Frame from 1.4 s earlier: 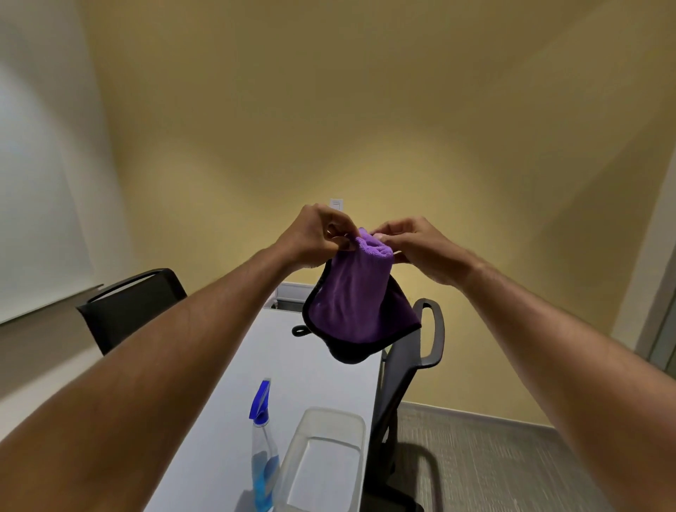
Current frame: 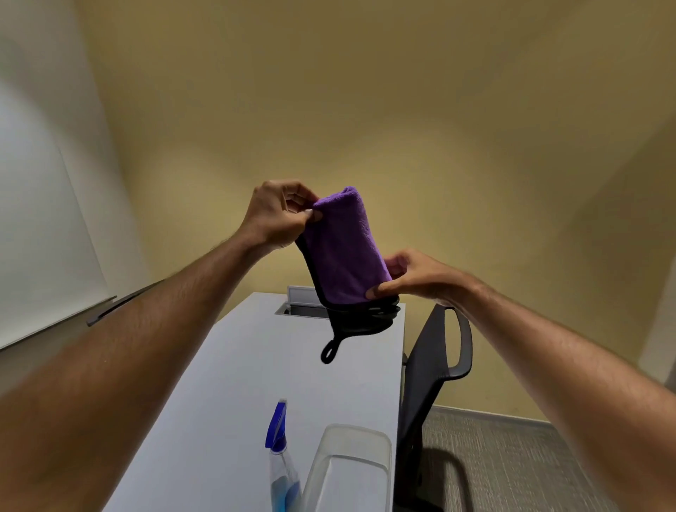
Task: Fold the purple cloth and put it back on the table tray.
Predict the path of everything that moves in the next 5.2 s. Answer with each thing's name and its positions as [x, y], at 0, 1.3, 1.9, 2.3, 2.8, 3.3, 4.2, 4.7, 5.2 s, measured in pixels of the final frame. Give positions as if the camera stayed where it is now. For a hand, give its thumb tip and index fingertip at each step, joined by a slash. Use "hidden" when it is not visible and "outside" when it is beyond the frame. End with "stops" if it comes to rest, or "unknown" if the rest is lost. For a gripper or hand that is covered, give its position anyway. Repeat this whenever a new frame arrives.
purple cloth with black trim: [348, 266] [334, 340] [343, 364] [354, 386] [352, 427] [357, 449] stops
left hand: [315, 217]/[318, 207] [294, 317]/[296, 306] [310, 340]/[310, 335] [339, 365]/[332, 361] [342, 400]/[336, 402] [338, 433]/[335, 428] [357, 443]/[345, 399] [351, 455]/[336, 403] [332, 492]/[319, 436]
right hand: [369, 296]/[364, 283] [372, 318]/[370, 310] [373, 346]/[379, 341] [376, 371]/[385, 371] [371, 415]/[378, 414] [376, 437]/[378, 440] [358, 429]/[381, 401] [347, 439]/[377, 403] [336, 470]/[369, 424]

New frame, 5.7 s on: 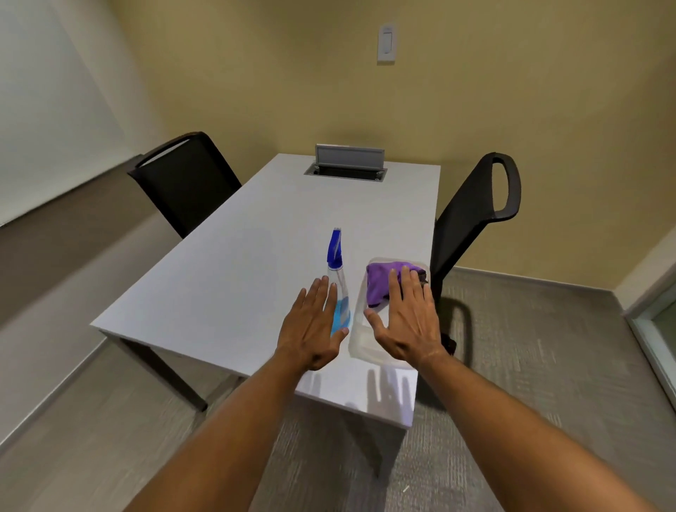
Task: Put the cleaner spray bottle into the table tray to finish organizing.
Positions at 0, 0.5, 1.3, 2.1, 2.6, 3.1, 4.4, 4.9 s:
clear spray bottle with blue nozzle: [338, 287] [338, 287] [334, 285] [363, 239] [401, 263] [390, 285] [387, 296] [387, 294]
left hand: [349, 324]/[334, 282] [318, 301]/[309, 272] [328, 288]/[332, 276] [358, 250]/[355, 235] [399, 272]/[390, 261] [389, 293]/[383, 278] [387, 305]/[382, 288] [387, 304]/[378, 277]
right hand: [367, 307]/[395, 268] [329, 300]/[361, 277] [322, 289]/[341, 285] [359, 252]/[375, 238] [405, 274]/[408, 256] [395, 298]/[395, 280] [393, 310]/[392, 293] [388, 305]/[404, 276]

